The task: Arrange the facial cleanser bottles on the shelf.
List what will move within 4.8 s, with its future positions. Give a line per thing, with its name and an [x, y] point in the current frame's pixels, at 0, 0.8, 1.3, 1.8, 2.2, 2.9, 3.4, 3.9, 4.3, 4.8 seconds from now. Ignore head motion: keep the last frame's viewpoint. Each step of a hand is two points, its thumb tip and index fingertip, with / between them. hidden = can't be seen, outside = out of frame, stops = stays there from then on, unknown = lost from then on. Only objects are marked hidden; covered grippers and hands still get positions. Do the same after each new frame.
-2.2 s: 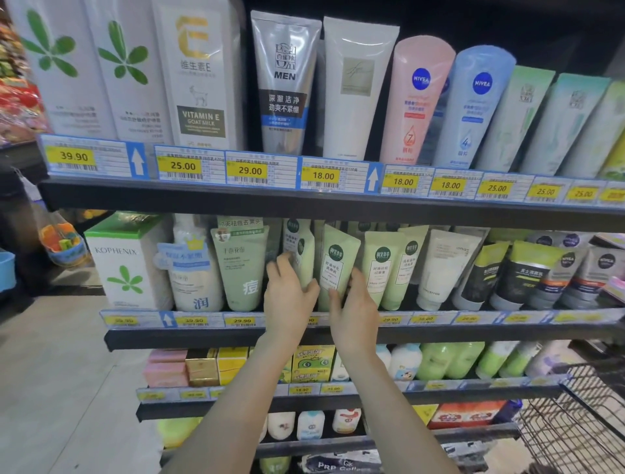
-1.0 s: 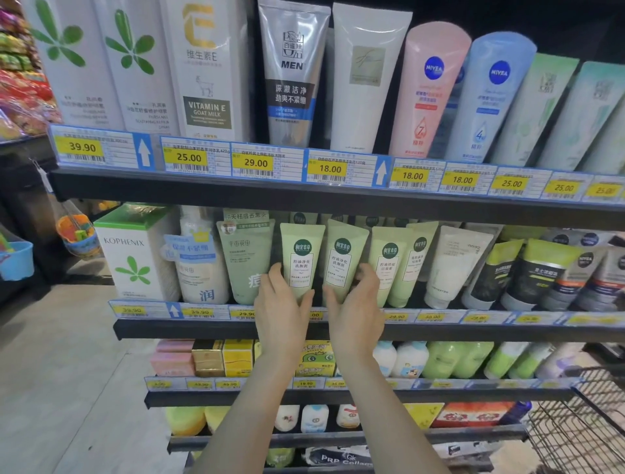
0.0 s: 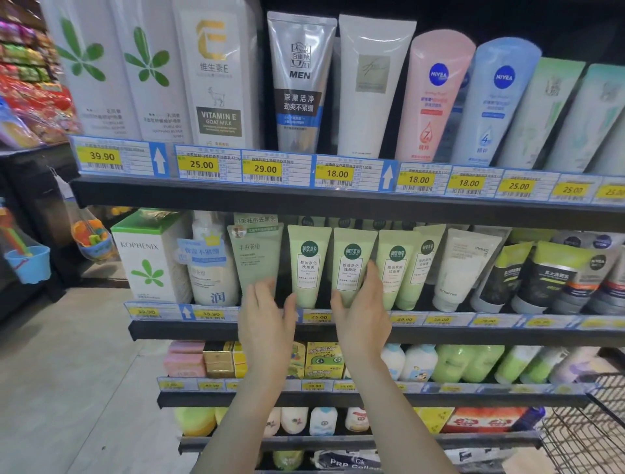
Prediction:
left hand: [292, 297]/[271, 283] [273, 287]/[235, 271] [273, 296]/[237, 279] [361, 322]/[350, 290] [395, 310]/[373, 280] [395, 291]/[359, 274] [390, 293]/[357, 279] [391, 291]/[359, 276] [392, 305]/[358, 287] [426, 320]/[410, 300]
right hand: [337, 286]/[372, 258] [336, 286]/[372, 259] [341, 291]/[370, 265] [421, 307]/[441, 285] [429, 296]/[448, 269] [409, 284]/[436, 259] [410, 284]/[435, 261] [414, 289]/[439, 265] [422, 293]/[449, 268] [487, 316]/[510, 294]

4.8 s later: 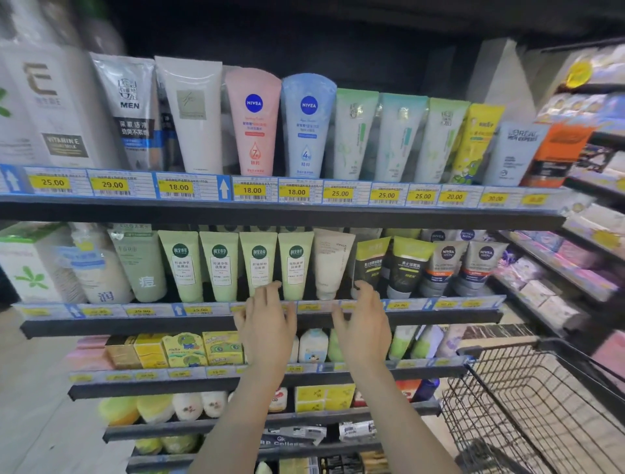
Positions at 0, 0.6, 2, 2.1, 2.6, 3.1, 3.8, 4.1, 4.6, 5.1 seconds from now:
left hand: [288, 308]/[276, 291] [306, 287]/[280, 277] [302, 287]/[278, 276] [302, 287]/[278, 276] [315, 302]/[298, 288] [382, 295]/[364, 277] [377, 281]/[345, 269] [374, 277]/[342, 271] [378, 279]/[347, 269] [380, 283]/[347, 272]
right hand: [333, 302]/[356, 283] [328, 291]/[351, 264] [321, 286]/[352, 260] [322, 286]/[352, 260] [358, 292]/[380, 272] [405, 287]/[426, 267] [393, 279]/[428, 253] [389, 279]/[426, 254] [393, 280]/[427, 254] [397, 283]/[431, 256]

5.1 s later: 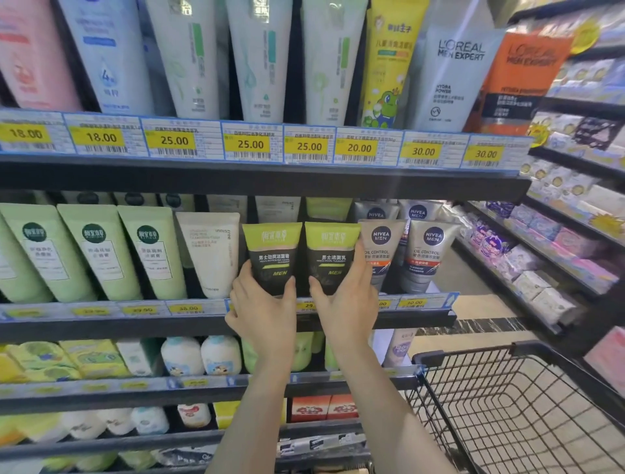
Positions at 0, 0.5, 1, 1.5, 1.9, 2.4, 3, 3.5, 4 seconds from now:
left hand: [290, 276]/[248, 262] [285, 280]/[247, 265] [323, 311]/[320, 290] [383, 298]/[370, 274] [392, 274]/[367, 239] [390, 270]/[370, 234] [388, 278]/[369, 243] stops
right hand: [312, 276]/[358, 241] [319, 277]/[357, 244] [385, 312]/[395, 289] [426, 293]/[439, 267] [409, 277]/[442, 233] [406, 264]/[446, 220] [410, 271]/[454, 227] [414, 276]/[456, 229] [408, 274]/[456, 231]

